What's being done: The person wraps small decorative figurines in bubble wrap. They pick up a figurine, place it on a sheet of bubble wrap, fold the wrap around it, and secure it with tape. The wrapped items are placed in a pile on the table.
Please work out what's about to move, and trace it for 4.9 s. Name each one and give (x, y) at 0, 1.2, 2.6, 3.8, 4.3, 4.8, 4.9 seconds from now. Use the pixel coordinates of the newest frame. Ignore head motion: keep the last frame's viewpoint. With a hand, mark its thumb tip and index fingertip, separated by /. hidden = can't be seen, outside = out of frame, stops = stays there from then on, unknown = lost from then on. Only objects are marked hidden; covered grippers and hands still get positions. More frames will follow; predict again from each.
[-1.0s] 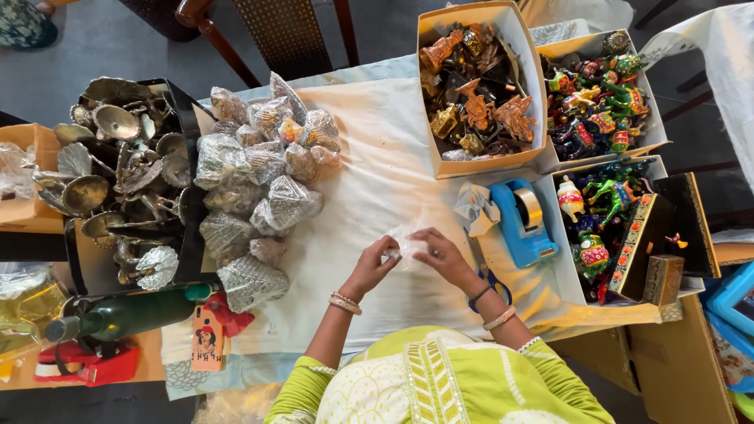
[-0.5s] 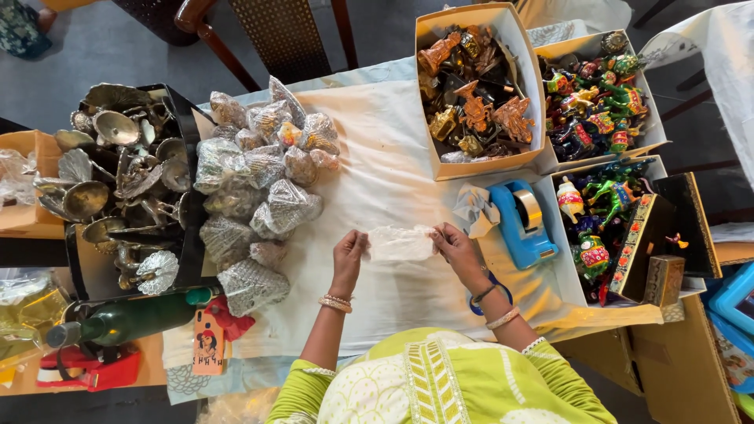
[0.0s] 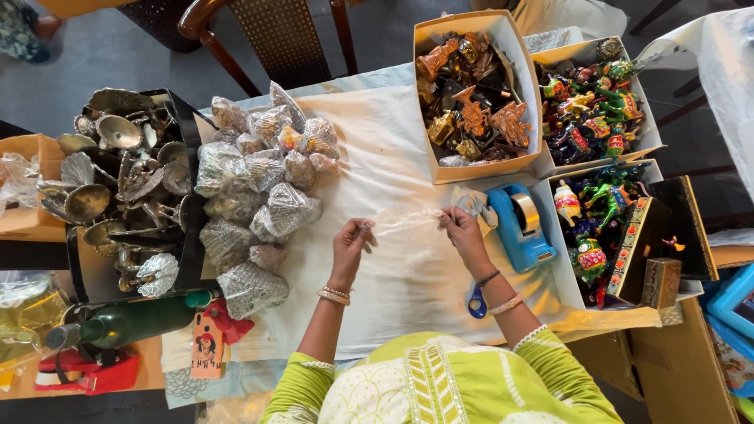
clear bubble wrap sheet: (406, 227) (395, 240) stops
left hand: (370, 228)/(375, 226) (407, 298)/(392, 250) (405, 300)/(407, 289) (288, 385)/(295, 378) (315, 376)/(310, 374) (326, 386)/(315, 374) (321, 382)/(317, 374)
right hand: (442, 212)/(437, 215) (441, 262)/(447, 249) (464, 236)/(464, 238) (396, 268)/(390, 262) (402, 276)/(396, 267) stops

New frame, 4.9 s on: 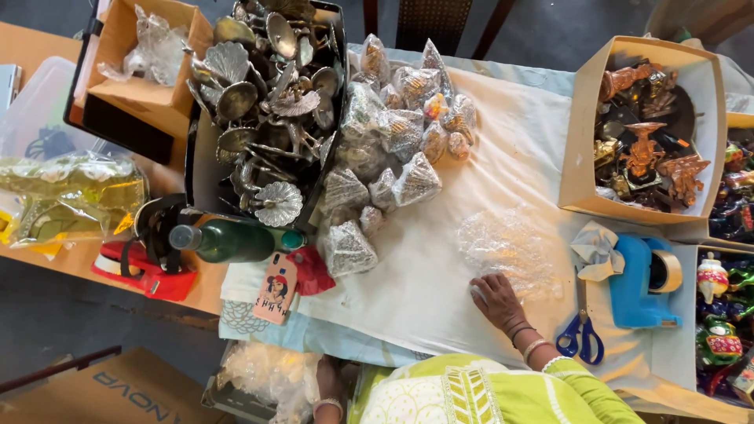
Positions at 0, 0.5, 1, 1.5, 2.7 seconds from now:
left hand: (345, 357)/(343, 347) (329, 347)/(328, 345) (323, 349)/(321, 345) (344, 360)/(345, 348) (354, 336)/(344, 344)

